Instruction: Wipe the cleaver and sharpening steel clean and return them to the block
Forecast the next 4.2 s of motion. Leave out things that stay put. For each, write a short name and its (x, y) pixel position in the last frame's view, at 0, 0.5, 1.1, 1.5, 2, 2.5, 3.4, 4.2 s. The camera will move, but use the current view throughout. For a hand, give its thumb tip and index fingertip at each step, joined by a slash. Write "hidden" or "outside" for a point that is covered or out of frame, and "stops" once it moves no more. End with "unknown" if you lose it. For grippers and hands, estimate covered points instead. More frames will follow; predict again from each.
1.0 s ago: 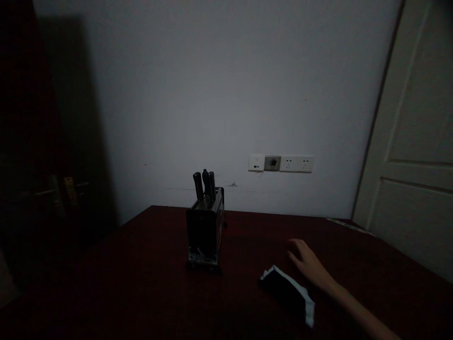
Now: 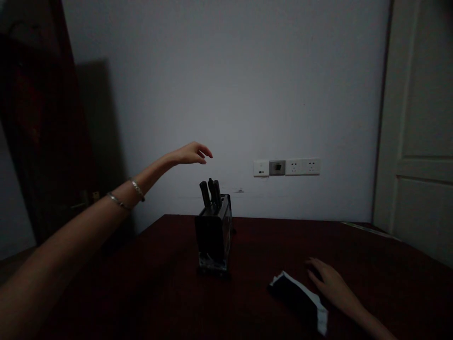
black-handled sharpening steel: (212, 192) (212, 192) (214, 192) (213, 193) (214, 191) (214, 187) (209, 169) (196, 117)
left hand: (207, 164)/(212, 160) (209, 180)/(217, 180) (208, 186)/(215, 188) (210, 188)/(214, 191) (210, 185)/(214, 189) (211, 175)/(217, 177) (204, 144)/(208, 147) (185, 78)/(188, 81)

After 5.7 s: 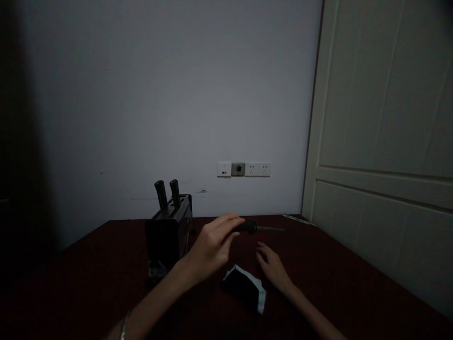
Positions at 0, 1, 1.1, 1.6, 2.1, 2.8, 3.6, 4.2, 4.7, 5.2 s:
black-handled sharpening steel: (258, 228) (249, 231) (249, 232) (252, 240) (258, 247) (253, 252) (249, 256) (251, 247) (256, 240) (255, 246)
black and white cleaning cloth: (246, 285) (246, 285) (246, 285) (246, 285) (248, 276) (231, 228) (241, 226) (255, 238) (260, 233) (253, 233)
left hand: (236, 232)/(248, 222) (254, 284)/(264, 268) (256, 291)/(267, 274) outside/(275, 319) (254, 315)/(260, 286) (229, 231)/(232, 226) (245, 219)/(245, 226) (257, 241)/(267, 247) (257, 246)/(271, 246) (246, 236)/(258, 236)
right hand: (254, 253)/(252, 251) (253, 228)/(243, 243) (253, 231)/(244, 247) (254, 242)/(251, 259) (260, 251)/(258, 269) (256, 256)/(254, 274) (254, 258)/(253, 276) (257, 254)/(255, 271) (259, 248)/(258, 268) (257, 250)/(256, 272)

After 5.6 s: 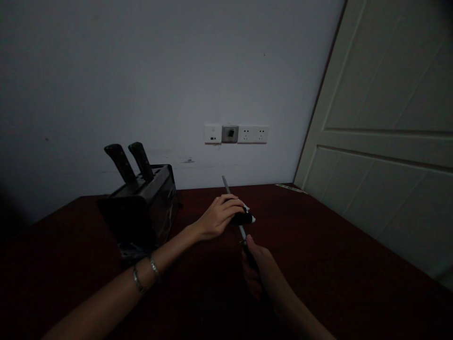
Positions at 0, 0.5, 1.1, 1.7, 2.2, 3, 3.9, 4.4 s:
black-handled sharpening steel: (241, 230) (241, 220) (243, 225) (242, 226) (237, 232) (244, 228) (240, 225) (238, 229)
black and white cleaning cloth: (241, 216) (248, 228) (240, 208) (231, 185) (233, 208) (239, 204) (231, 170) (223, 185)
left hand: (235, 216)/(246, 215) (241, 230)/(252, 229) (236, 213)/(242, 208) (228, 187)/(235, 186) (229, 207)/(236, 207) (235, 206)/(244, 204) (227, 165)/(230, 168) unknown
right hand: (246, 232)/(241, 256) (249, 234)/(245, 256) (248, 234)/(243, 257) (247, 235)/(243, 259) (242, 245)/(239, 272) (247, 239)/(244, 262) (247, 240)/(242, 264) (244, 240)/(237, 264)

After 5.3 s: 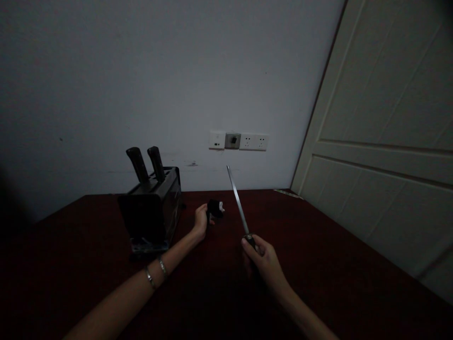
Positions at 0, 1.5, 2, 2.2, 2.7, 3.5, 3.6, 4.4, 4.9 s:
black-handled sharpening steel: (243, 221) (233, 230) (239, 225) (236, 229) (237, 232) (245, 224) (246, 224) (243, 229) (244, 221)
black and white cleaning cloth: (215, 209) hidden (211, 198) (207, 184) (224, 201) (247, 222) (243, 212) (234, 202) (251, 225)
right hand: (240, 239)/(244, 250) (238, 241)/(232, 252) (244, 236)/(239, 247) (242, 239)/(238, 250) (242, 237)/(238, 250) (250, 231)/(247, 245) (250, 231)/(248, 245) (247, 234)/(245, 249) (251, 232)/(248, 246)

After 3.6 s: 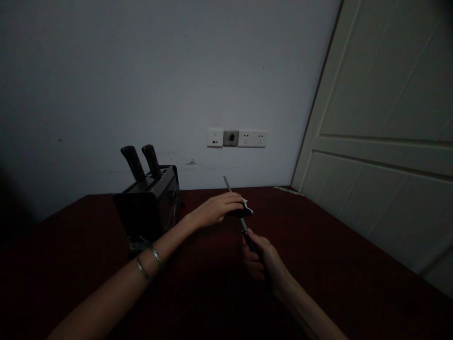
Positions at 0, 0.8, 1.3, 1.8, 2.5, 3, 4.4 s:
black and white cleaning cloth: (239, 210) (230, 199) (246, 222) (236, 187) (226, 167) (221, 169) (220, 229)
left hand: (228, 212)/(249, 211) (222, 203)/(236, 202) (239, 224)/(250, 223) (233, 187)/(244, 189) (225, 169)/(230, 169) (219, 163)/(224, 165) (223, 235)/(224, 230)
right hand: (246, 228)/(243, 242) (242, 231)/(241, 246) (246, 229)/(243, 243) (248, 227)/(245, 241) (246, 230)/(243, 245) (248, 237)/(241, 248) (239, 254)/(238, 252)

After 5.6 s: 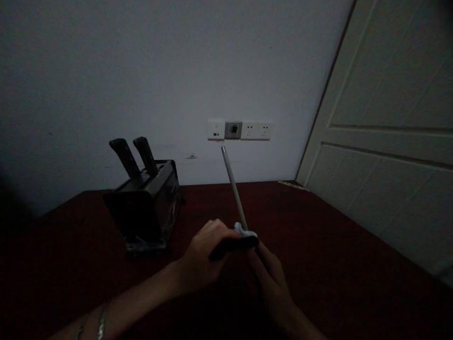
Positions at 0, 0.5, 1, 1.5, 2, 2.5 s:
black and white cleaning cloth: (236, 242) (220, 225) (238, 246) (235, 242) (232, 242) (222, 233)
left hand: (232, 248)/(241, 242) (222, 229)/(227, 219) (239, 255)/(252, 243) (233, 244)/(238, 239) (229, 240)/(236, 238) (219, 236)/(230, 234)
right hand: (247, 252)/(239, 237) (248, 253)/(243, 246) (244, 252)/(236, 237) (243, 252)/(234, 241) (243, 253)/(237, 249) (247, 254)/(241, 261)

